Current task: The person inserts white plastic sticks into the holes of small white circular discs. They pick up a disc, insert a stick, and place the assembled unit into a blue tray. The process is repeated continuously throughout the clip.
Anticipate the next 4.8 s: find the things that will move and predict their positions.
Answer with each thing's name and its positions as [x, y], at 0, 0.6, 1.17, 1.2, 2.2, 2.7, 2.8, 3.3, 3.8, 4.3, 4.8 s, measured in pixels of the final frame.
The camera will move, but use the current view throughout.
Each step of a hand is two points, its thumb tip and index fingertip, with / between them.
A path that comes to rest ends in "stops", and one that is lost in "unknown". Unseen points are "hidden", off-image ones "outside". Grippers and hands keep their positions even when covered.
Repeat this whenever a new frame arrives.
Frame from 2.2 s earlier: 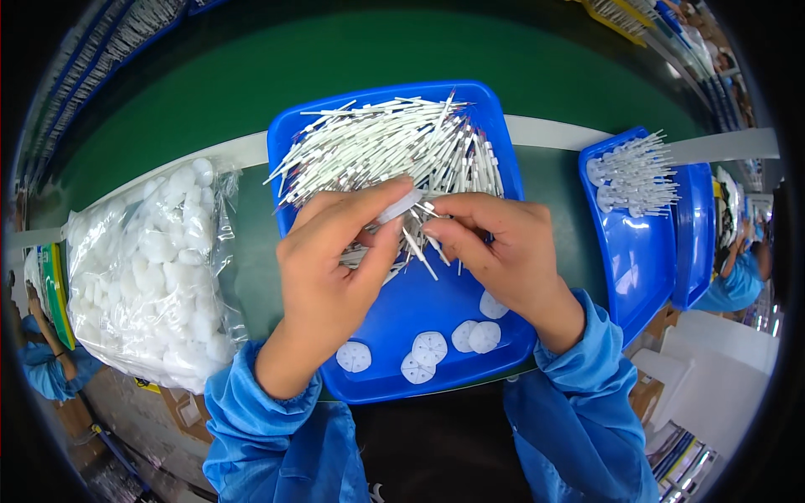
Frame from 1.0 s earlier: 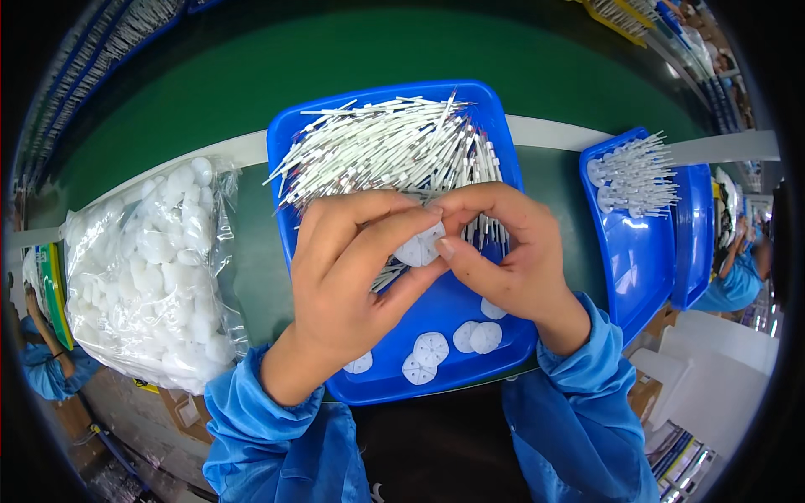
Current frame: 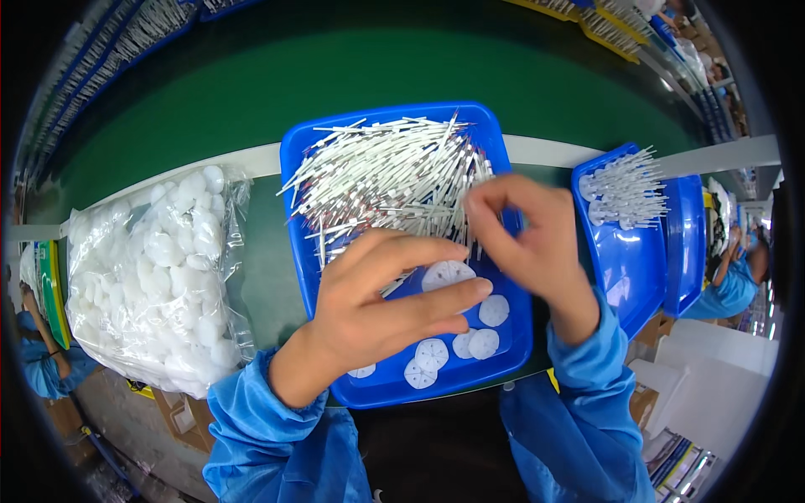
white perforated plastic disc: [448, 279] [405, 231] [397, 212] [397, 213] [411, 226] [416, 231] [417, 238] [432, 252] [437, 255] [416, 249] [398, 218]
thin white plastic stick: hidden [442, 283] [430, 255] [431, 255] [446, 271] [456, 272] hidden hidden hidden hidden hidden
thin white plastic stick: [470, 224] [462, 243] [446, 229] [446, 230] [433, 226] [440, 228] hidden hidden hidden hidden [442, 249]
left hand: [456, 318]/[469, 279] [400, 243]/[410, 195] [387, 226]/[392, 191] [388, 226]/[394, 191] [403, 246]/[413, 204] [424, 254]/[413, 198] [424, 263]/[415, 207] [425, 274]/[440, 220] [427, 273]/[442, 230] [420, 270]/[434, 231] [386, 250]/[411, 187]
right hand: [468, 211]/[467, 208] [460, 245]/[461, 228] [461, 245]/[446, 221] [460, 246]/[445, 223] [439, 237]/[450, 226] [442, 243]/[449, 218] [449, 242]/[454, 209] [442, 259]/[446, 225] [445, 273]/[448, 228] [489, 222]/[495, 214] [458, 228]/[461, 210]

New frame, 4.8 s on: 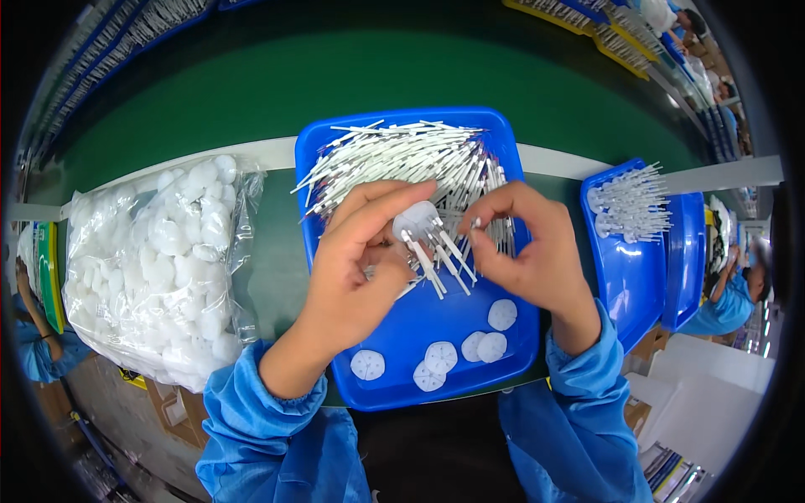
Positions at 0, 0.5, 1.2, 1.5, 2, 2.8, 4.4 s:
white perforated plastic disc: [415, 221] [414, 217] [424, 227] [421, 232] [432, 254] [450, 258] [620, 241]
thin white plastic stick: [475, 225] [455, 231] [449, 225] [445, 228] hidden hidden hidden
left hand: [400, 253]/[429, 192] [402, 241]/[417, 199] [412, 248]/[427, 206] [422, 255]/[427, 209] [432, 275]/[438, 221] [434, 278]/[461, 229] [404, 351]/[414, 315]
right hand: [472, 235]/[476, 217] [465, 250]/[462, 230] [455, 241]/[464, 227] [449, 251]/[455, 231] [454, 259]/[455, 223] [466, 266]/[468, 240] [611, 269]/[615, 268]

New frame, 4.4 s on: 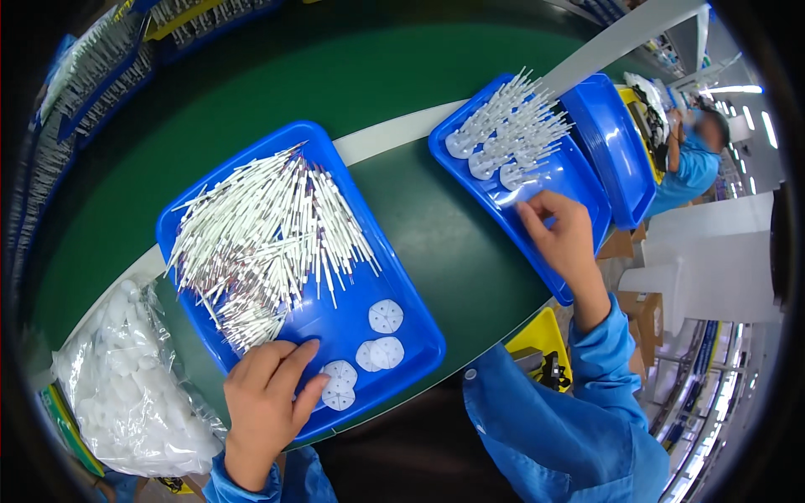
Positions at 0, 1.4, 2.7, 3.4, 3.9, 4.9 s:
white perforated plastic disc: [338, 377] [239, 274] [248, 286] [279, 299] [237, 288] [235, 278]
thin white plastic stick: hidden [284, 275] [273, 271] [275, 295] [278, 312] [281, 293]
left hand: [326, 380]/[314, 347] [261, 297]/[230, 263] [263, 296]/[241, 265] [272, 308]/[264, 321] [250, 291]/[231, 277] [247, 288]/[229, 256]
right hand: [523, 203]/[528, 200] [299, 280]/[285, 265] [282, 287]/[271, 269] [290, 290]/[280, 270] [308, 243]/[301, 234] [297, 284]/[285, 275]

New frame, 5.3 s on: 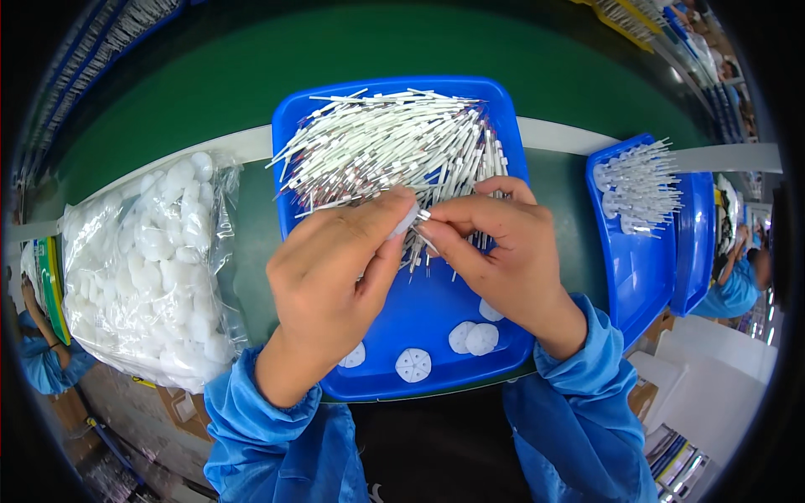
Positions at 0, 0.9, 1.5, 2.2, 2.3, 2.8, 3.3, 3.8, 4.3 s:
white perforated plastic disc: [404, 221] [423, 247] [434, 263] [385, 222] [374, 214] [392, 216] [397, 212] [403, 231] [407, 241]
thin white plastic stick: [429, 245] hidden hidden [410, 286] [394, 279] [408, 282] [413, 264] hidden hidden
thin white plastic stick: [426, 216] hidden hidden [422, 280] [413, 272] [426, 278] [433, 252] [434, 282] [439, 283]
left hand: [390, 229]/[408, 194] [406, 252]/[396, 268] [409, 282]/[410, 280] [387, 234]/[370, 211] [380, 223]/[358, 196] [394, 229]/[392, 185] [384, 230]/[397, 188] [393, 250]/[407, 205] [393, 252]/[404, 213]
right hand: [426, 231]/[432, 223] [434, 249]/[434, 207] [445, 268]/[443, 219] [453, 171]/[444, 151] [447, 170]/[437, 151] [443, 236]/[442, 218] [437, 245]/[439, 223] [429, 235]/[439, 224] [426, 243]/[437, 230]

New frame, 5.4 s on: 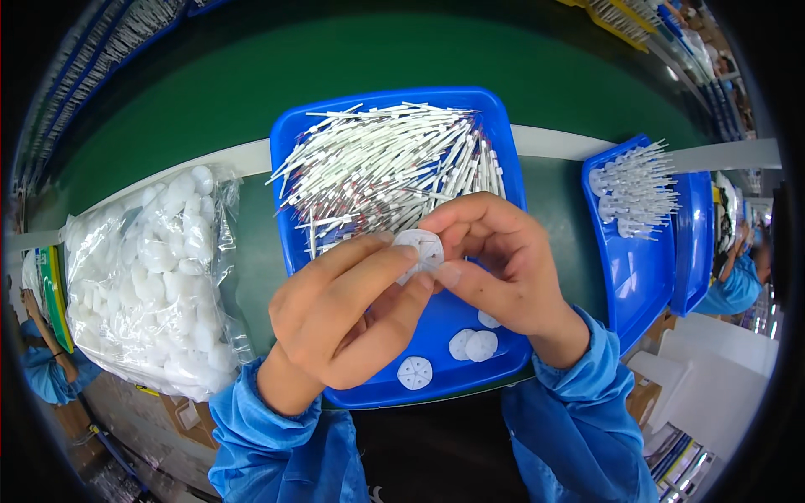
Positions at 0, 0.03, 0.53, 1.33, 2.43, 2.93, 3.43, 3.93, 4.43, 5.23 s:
white perforated plastic disc: [419, 253] [420, 253] [423, 257] [394, 240] [390, 222] [403, 230] [406, 239] [424, 254] [429, 255] [370, 231]
left hand: [405, 288]/[418, 280] [406, 288]/[420, 281] [407, 282]/[422, 288] [388, 253]/[379, 223] [381, 240]/[390, 198] [398, 252]/[403, 212] [416, 269]/[404, 208] [413, 276]/[431, 226] [417, 280]/[435, 225] [340, 227]/[371, 204]
right hand: [434, 268]/[423, 226] [435, 267]/[424, 225] [446, 265]/[428, 228] [465, 200]/[464, 188] [435, 253]/[430, 234] [434, 242]/[441, 230] [433, 251]/[437, 225] [441, 256]/[443, 222] [447, 267]/[448, 229] [458, 185]/[448, 179]

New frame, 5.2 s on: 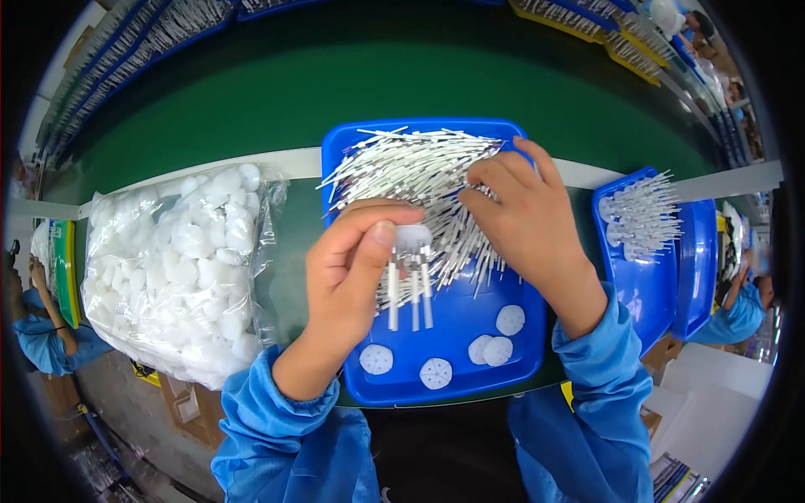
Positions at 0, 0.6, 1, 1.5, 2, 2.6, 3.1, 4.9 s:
white perforated plastic disc: [410, 238] [427, 236] [423, 232] [427, 237] [428, 244] [440, 254] [449, 265] [459, 320]
thin white plastic stick: hidden [481, 247] [465, 245] [456, 244] [452, 240] hidden hidden hidden
left hand: [385, 231]/[412, 216] [412, 256]/[422, 214] [412, 252]/[421, 218] [420, 257]/[429, 220] [422, 265]/[429, 233] [440, 282]/[440, 229] [435, 284]/[457, 246] [434, 330]/[443, 320]
right hand: [483, 206]/[475, 200] [467, 254]/[470, 239] [465, 256]/[466, 242] [452, 259]/[463, 247] [459, 257]/[466, 244] [476, 262]/[477, 222] [455, 277]/[455, 240] [483, 323]/[483, 317]

